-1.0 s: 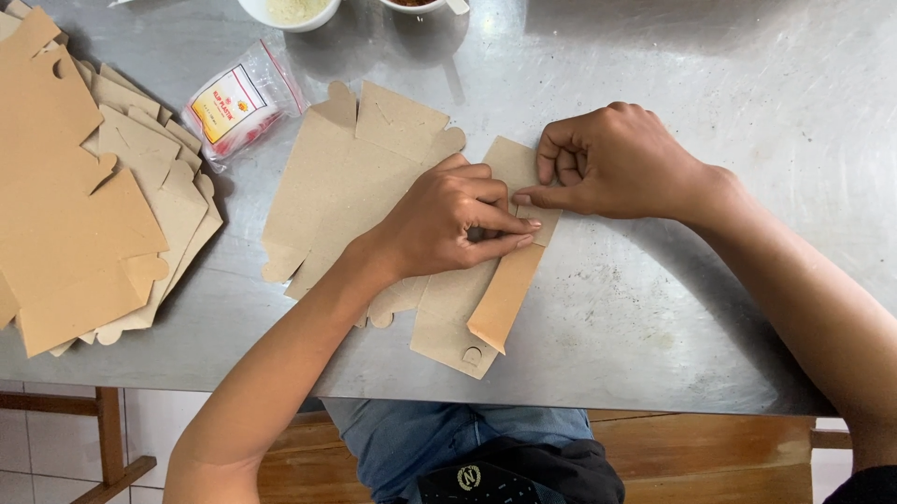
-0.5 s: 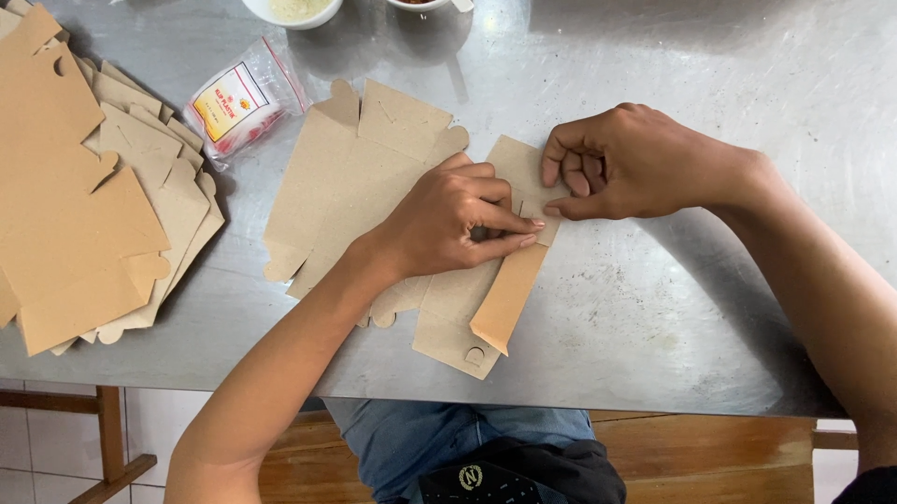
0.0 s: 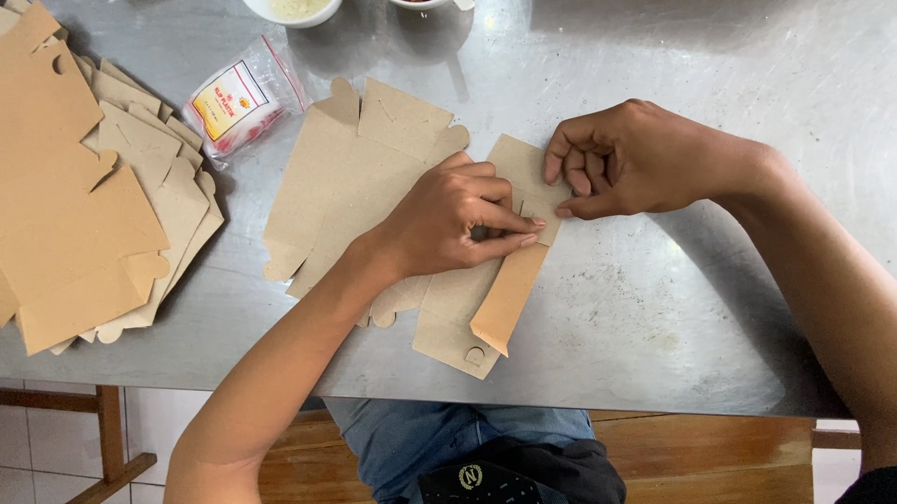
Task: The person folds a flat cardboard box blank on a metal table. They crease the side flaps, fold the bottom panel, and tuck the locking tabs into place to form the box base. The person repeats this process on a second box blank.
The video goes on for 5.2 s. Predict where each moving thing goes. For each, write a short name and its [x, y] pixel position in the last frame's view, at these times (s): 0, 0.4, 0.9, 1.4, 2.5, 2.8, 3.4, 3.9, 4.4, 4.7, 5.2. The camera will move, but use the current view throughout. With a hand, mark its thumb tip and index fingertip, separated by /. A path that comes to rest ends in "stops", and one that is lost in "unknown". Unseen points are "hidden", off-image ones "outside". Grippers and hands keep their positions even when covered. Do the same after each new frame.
flat die-cut cardboard box blank: [418, 230] [418, 231] [420, 230] [426, 246] [443, 254] [445, 265] [437, 276] [432, 268] stops
left hand: [535, 240]/[540, 233] [535, 240]/[540, 235] [534, 241]/[540, 234] [557, 339]/[517, 234] [553, 419]/[551, 380] [569, 454]/[543, 366] [520, 287]/[510, 157] [515, 292]/[497, 126] stops
right hand: [565, 219]/[556, 189] [538, 213]/[555, 182] [550, 214]/[553, 184] [579, 267]/[562, 216] [576, 191]/[569, 170] [582, 230]/[564, 233] [524, 305]/[531, 296] [505, 236]/[491, 131] [540, 290]/[492, 125] [555, 309]/[494, 128] [512, 264]/[496, 130]

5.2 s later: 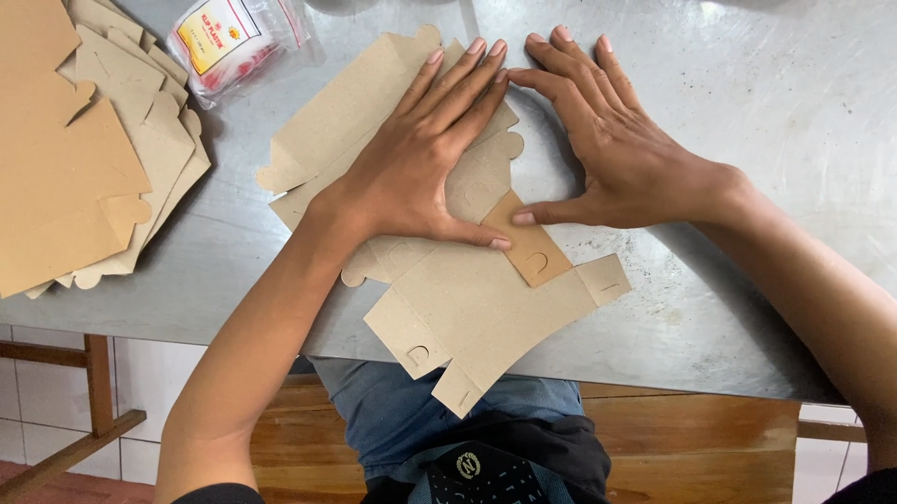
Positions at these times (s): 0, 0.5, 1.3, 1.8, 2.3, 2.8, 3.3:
right hand: [515, 223]/[508, 72] [530, 249]/[511, 68] [524, 253]/[514, 63] [508, 199]/[512, 75] [539, 258]/[507, 71] [541, 267]/[504, 70] [508, 215]/[513, 70]

